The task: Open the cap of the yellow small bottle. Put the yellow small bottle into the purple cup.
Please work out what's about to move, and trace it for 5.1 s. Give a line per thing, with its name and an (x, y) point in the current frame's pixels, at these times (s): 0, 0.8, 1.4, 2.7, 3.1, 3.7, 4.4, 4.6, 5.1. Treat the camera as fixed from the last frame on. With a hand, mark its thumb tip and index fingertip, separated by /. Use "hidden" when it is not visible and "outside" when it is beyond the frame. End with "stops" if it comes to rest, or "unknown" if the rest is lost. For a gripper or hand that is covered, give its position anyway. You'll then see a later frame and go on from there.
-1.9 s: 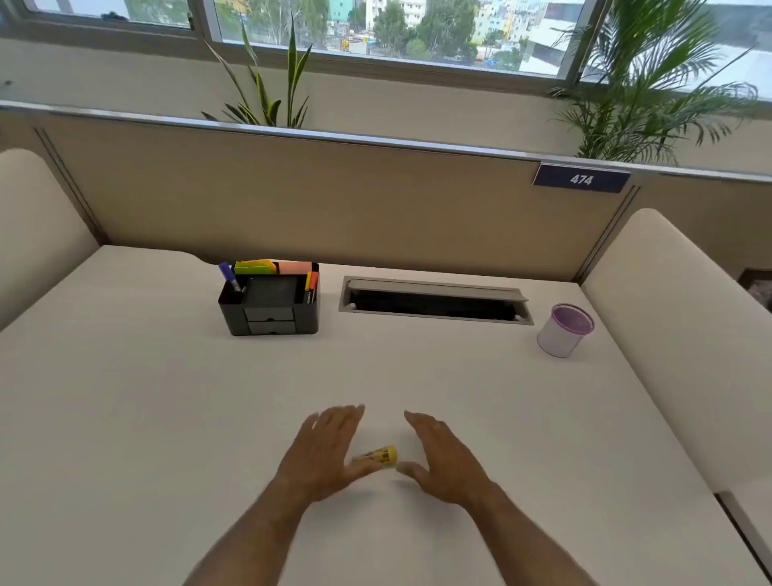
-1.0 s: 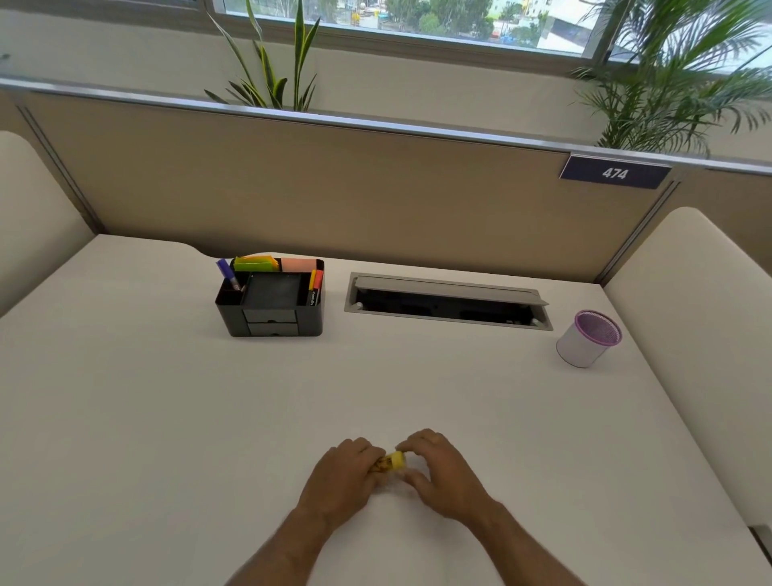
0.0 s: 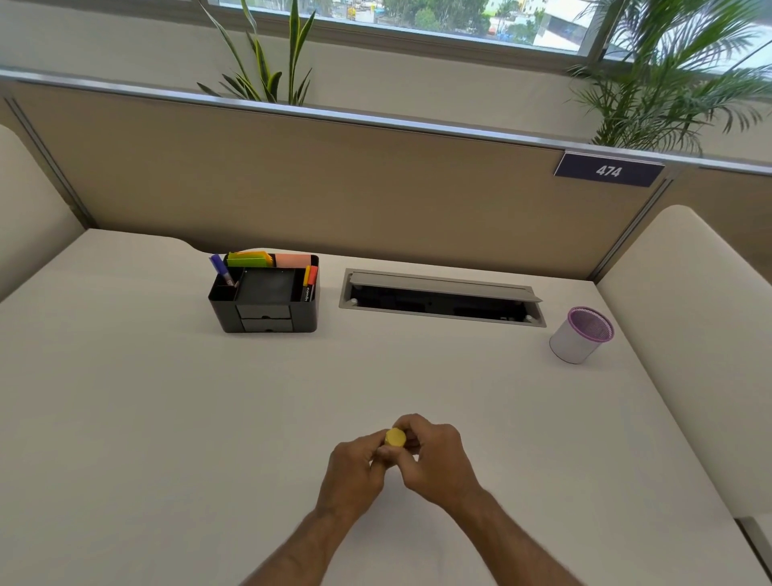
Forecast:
small yellow translucent bottle: (387, 451) (369, 422) (358, 421) (596, 324) (608, 320) (606, 312) (600, 318) (606, 310) (543, 309)
yellow bottle cap: (396, 437) (413, 417) (403, 442) hidden hidden hidden hidden hidden hidden
left hand: (392, 450)/(403, 439) (379, 433)/(375, 414) (369, 435)/(363, 415) (490, 397)/(470, 351) (490, 400)/(465, 354) (491, 400)/(466, 354) (491, 400)/(465, 353) (490, 400)/(465, 353) (516, 361)/(485, 330)
right hand: (384, 448)/(394, 433) (404, 424)/(413, 411) (394, 454)/(404, 448) (586, 335)/(594, 323) (604, 329)/(615, 323) (603, 311)/(630, 292) (604, 313)/(615, 305) (605, 305)/(633, 291) (556, 304)/(544, 317)

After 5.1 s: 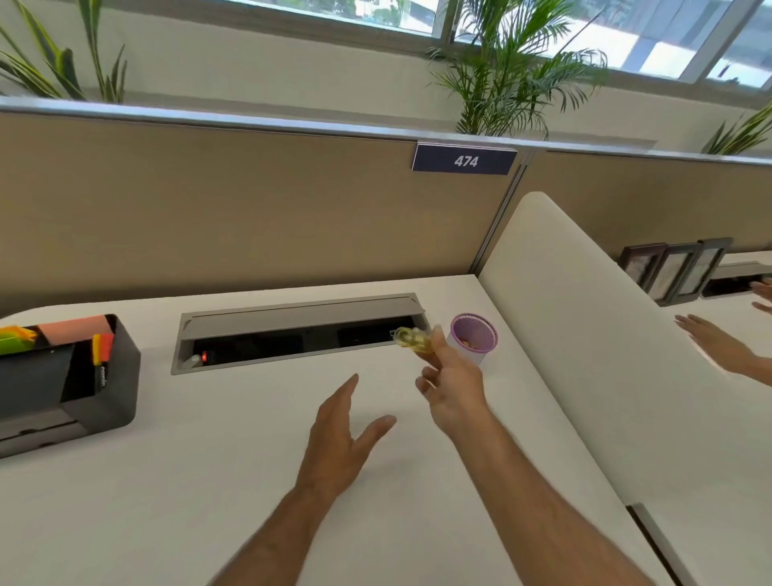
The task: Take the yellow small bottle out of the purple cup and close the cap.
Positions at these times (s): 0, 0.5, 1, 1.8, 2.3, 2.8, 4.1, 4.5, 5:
small yellow translucent bottle: (415, 341) (327, 409) (223, 475) (214, 529) (215, 543) (226, 538) (231, 510) (231, 514) (219, 517)
yellow bottle cap: hidden outside outside (218, 556) outside (195, 585) (199, 560) (206, 560) (191, 554)
left hand: (393, 416)/(357, 374) (333, 421)/(330, 396) (243, 491)/(230, 461) (237, 549)/(223, 514) (243, 550)/(232, 513) (242, 546)/(240, 507) (232, 525)/(233, 488) (232, 529)/(238, 494) (223, 529)/(229, 492)
right hand: (430, 330)/(420, 346) (338, 396)/(312, 417) (254, 578)/(259, 517) (236, 513)/(254, 485) (215, 547)/(230, 523) (241, 538)/(225, 510) (244, 515)/(233, 484) (248, 520)/(235, 488) (235, 517)/(224, 483)

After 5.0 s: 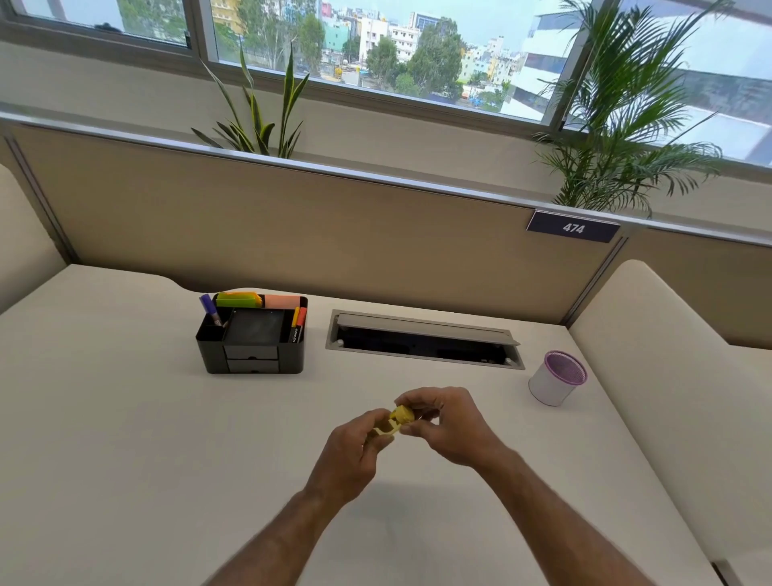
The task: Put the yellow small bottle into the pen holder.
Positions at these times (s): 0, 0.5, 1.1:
small yellow translucent bottle: (388, 424) (336, 381) (225, 318)
yellow bottle cap: (403, 414) (353, 368) (228, 311)
left hand: (388, 434)/(394, 413) (333, 437)/(315, 405) (275, 439)/(253, 404)
right hand: (401, 424)/(396, 402) (344, 373)/(343, 353) (214, 318)/(228, 309)

